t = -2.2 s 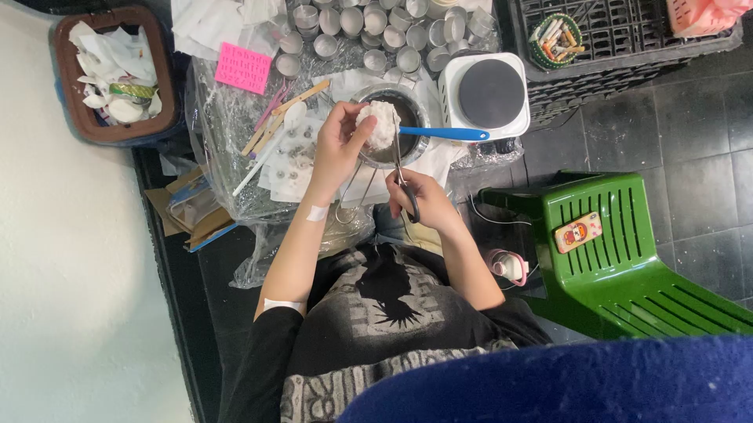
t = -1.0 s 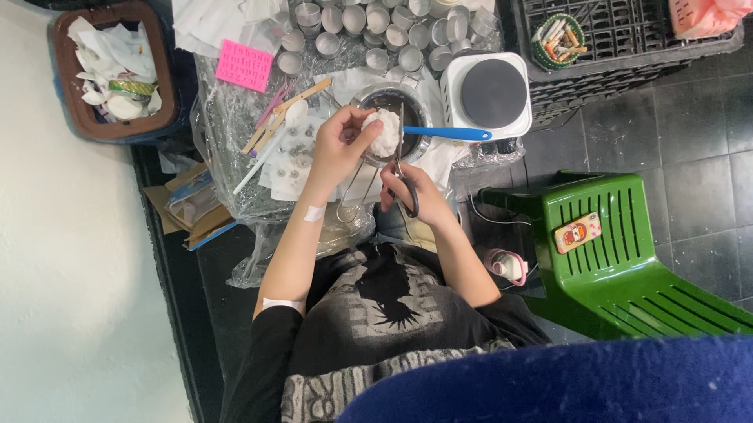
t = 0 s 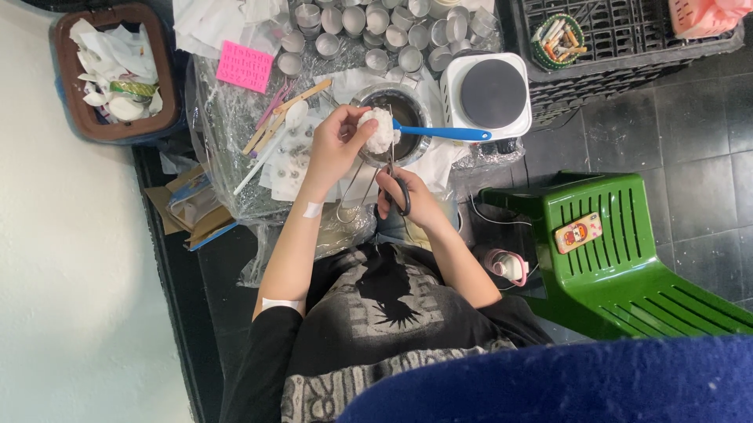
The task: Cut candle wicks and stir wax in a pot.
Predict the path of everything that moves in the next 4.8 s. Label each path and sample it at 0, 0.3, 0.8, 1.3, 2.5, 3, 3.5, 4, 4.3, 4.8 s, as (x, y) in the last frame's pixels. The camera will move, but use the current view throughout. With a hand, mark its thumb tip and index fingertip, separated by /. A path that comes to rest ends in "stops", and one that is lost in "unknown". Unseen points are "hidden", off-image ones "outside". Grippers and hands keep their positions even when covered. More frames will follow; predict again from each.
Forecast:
left hand: (374, 124)/(372, 115) (375, 125)/(370, 113) (367, 127)/(369, 111) (357, 115)/(365, 111) (361, 117)/(368, 109) (386, 130)/(376, 113) (383, 130)/(371, 113) (378, 131)/(367, 114) (368, 128)/(365, 110) (372, 128)/(368, 112)
right hand: (379, 175)/(377, 186) (380, 175)/(379, 188) (384, 176)/(383, 190) (387, 177)/(387, 191) (372, 181)/(376, 189) (382, 174)/(379, 180) (369, 177)/(374, 182) (376, 171)/(373, 185) (389, 166)/(375, 187) (389, 163)/(372, 186)

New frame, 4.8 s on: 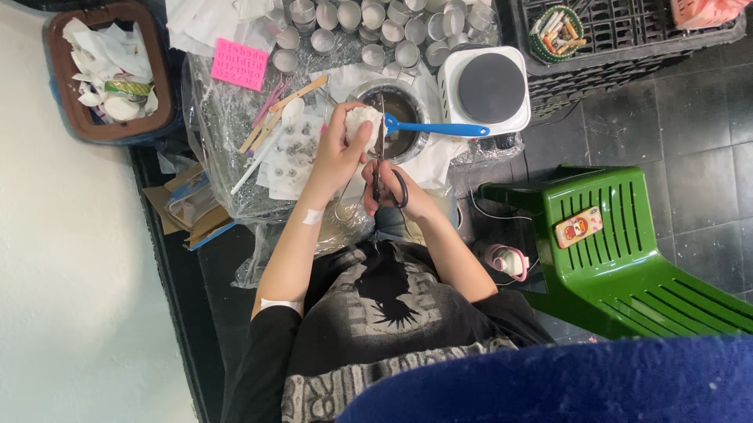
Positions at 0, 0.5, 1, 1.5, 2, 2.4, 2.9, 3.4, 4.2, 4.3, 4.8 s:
white wax chunk: (364, 126) (368, 130) (349, 118) (356, 116) (380, 121) (383, 128) (383, 124) (380, 123) (394, 124) stops
black-handled scissors: (381, 160) (387, 156) (400, 152) (419, 148) (401, 168) (400, 171) (400, 172) (399, 172) (422, 176) (421, 175) (414, 175)
left hand: (370, 125)/(366, 109) (373, 132)/(370, 115) (368, 131)/(351, 99) (367, 129)/(350, 97) (378, 121)/(379, 107) (368, 108)/(378, 116) (378, 108)/(376, 118) (374, 107)/(375, 116) (360, 130)/(387, 97) (362, 130)/(387, 94) (399, 146)/(390, 101)
right hand: (388, 160)/(370, 184) (412, 155)/(372, 177) (400, 157)/(387, 173) (435, 149)/(405, 168) (390, 181)/(387, 179) (385, 189)/(389, 177) (384, 183)/(392, 192) (384, 183)/(393, 194) (407, 184)/(412, 197) (406, 184)/(413, 196) (399, 187)/(403, 195)

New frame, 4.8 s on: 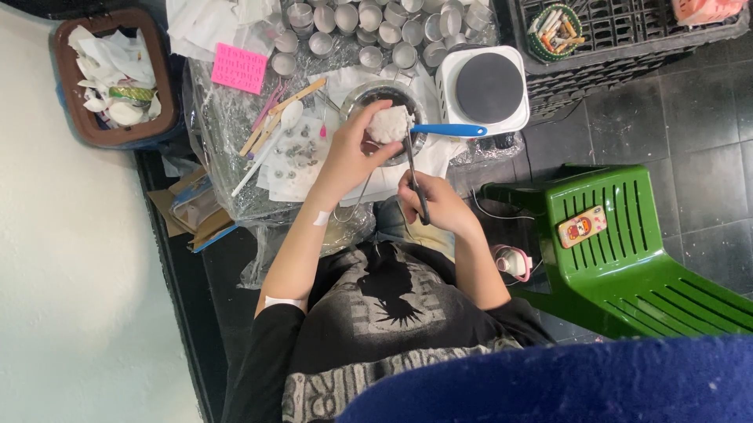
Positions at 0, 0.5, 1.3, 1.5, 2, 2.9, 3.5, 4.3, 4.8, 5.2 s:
white wax chunk: (391, 125) (383, 127) (384, 130) (385, 128) (384, 126) (390, 125) (379, 109) (377, 118) stops
black-handled scissors: (414, 177) (401, 176) (403, 171) (403, 171) (403, 170) (402, 175) (400, 172) (396, 173) stops
left hand: (399, 148)/(390, 103) (391, 150)/(384, 109) (390, 152)/(386, 110) (390, 152)/(386, 110) (390, 146)/(387, 110) (381, 121)/(385, 118) (369, 119)/(368, 95) (378, 131)/(371, 99) (374, 129)/(367, 99) (371, 128)/(368, 102)
right hand: (399, 189)/(404, 197) (386, 186)/(393, 191) (388, 182)/(391, 190) (388, 180)/(393, 193) (387, 180)/(395, 193) (391, 184)/(392, 192) (387, 185)/(388, 189) (380, 178)/(385, 188) (378, 181)/(386, 192) (385, 185)/(387, 194)

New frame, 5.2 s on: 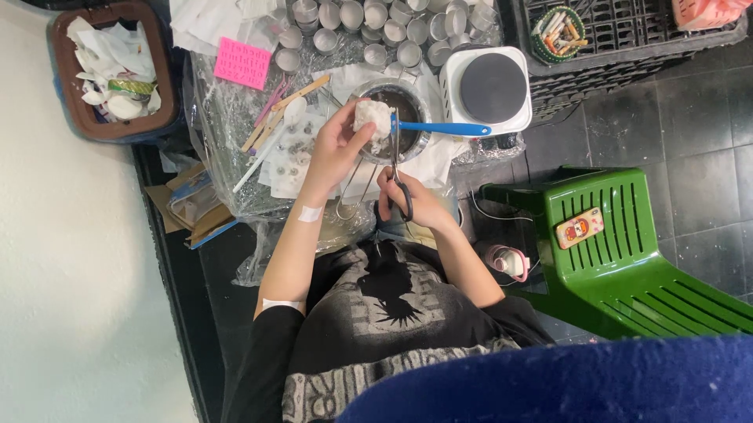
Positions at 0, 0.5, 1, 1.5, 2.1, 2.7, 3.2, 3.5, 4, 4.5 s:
left hand: (372, 126)/(369, 100) (368, 122)/(373, 105) (367, 121)/(375, 111) (379, 129)/(372, 99) (365, 121)/(363, 96) (385, 140)/(369, 107) (379, 132)/(361, 91) (380, 141)/(372, 96) (379, 134)/(365, 99) (373, 134)/(359, 99)

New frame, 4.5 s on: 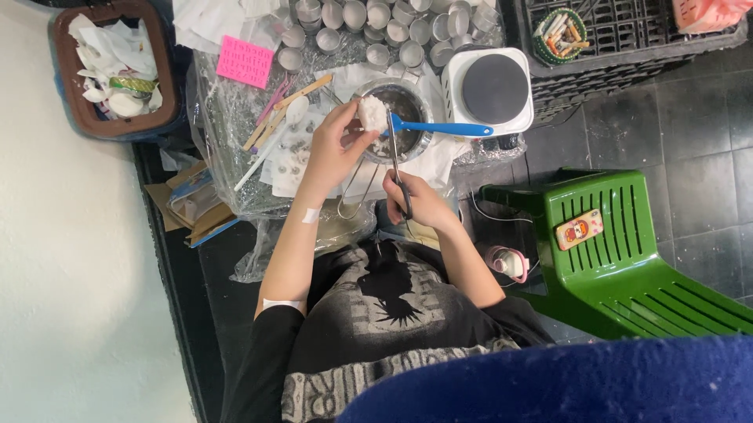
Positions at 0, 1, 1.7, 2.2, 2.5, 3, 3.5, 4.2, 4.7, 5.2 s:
white wax chunk: (372, 115) (379, 121) (378, 119) (380, 120) (374, 117) (369, 114) (372, 117) (372, 118) (369, 107) (377, 62)
black-handled scissors: (397, 173) (394, 175) (397, 174) (396, 176) (396, 174) (395, 172) (394, 172) (394, 171) (397, 176) (422, 169)
left hand: (375, 134)/(361, 99) (379, 145)/(373, 108) (383, 139)/(371, 104) (385, 141)/(373, 106) (383, 137)/(366, 104) (375, 132)/(357, 101) (379, 136)/(361, 101) (381, 137)/(361, 106) (379, 126)/(360, 94) (387, 86)/(363, 48)
right hand: (384, 182)/(390, 195) (378, 187)/(387, 188) (383, 184)/(388, 192) (374, 191)/(393, 198) (377, 188)/(390, 194) (390, 179)/(388, 192) (390, 178)/(386, 193) (394, 177)/(385, 193) (394, 181)/(387, 196) (417, 180)/(413, 193)

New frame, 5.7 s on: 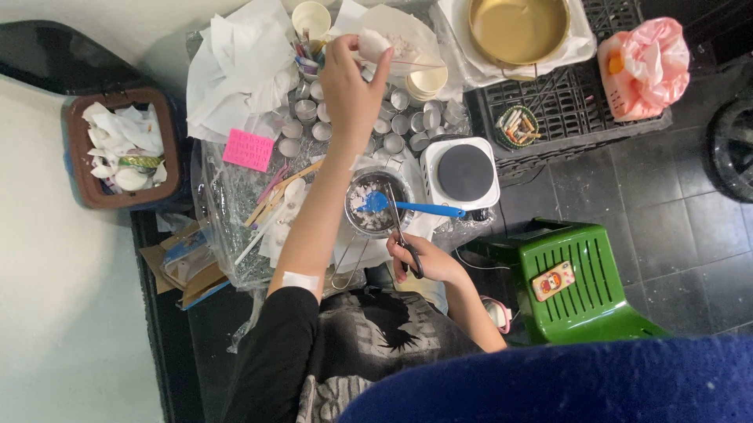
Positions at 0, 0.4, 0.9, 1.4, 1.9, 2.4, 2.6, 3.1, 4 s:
black-handled scissors: (399, 234) (394, 236) (424, 228) (411, 250) (381, 249) (356, 258) (344, 261) (256, 224) (236, 239)
left hand: (391, 51)/(358, 43) (402, 63)/(363, 49) (378, 248)/(365, 233) (363, 233)/(361, 229) (348, 244)/(356, 224) (367, 284)/(368, 257) (340, 245)/(354, 237) (264, 220)/(259, 219) (356, 231)/(352, 204)
right hand: (389, 246)/(393, 255) (385, 251)/(389, 256) (413, 238)/(412, 242) (400, 256)/(400, 259) (381, 253)/(375, 266) (354, 303)/(345, 276) (340, 272)/(334, 243) (397, 223)/(387, 200) (421, 204)/(420, 193)

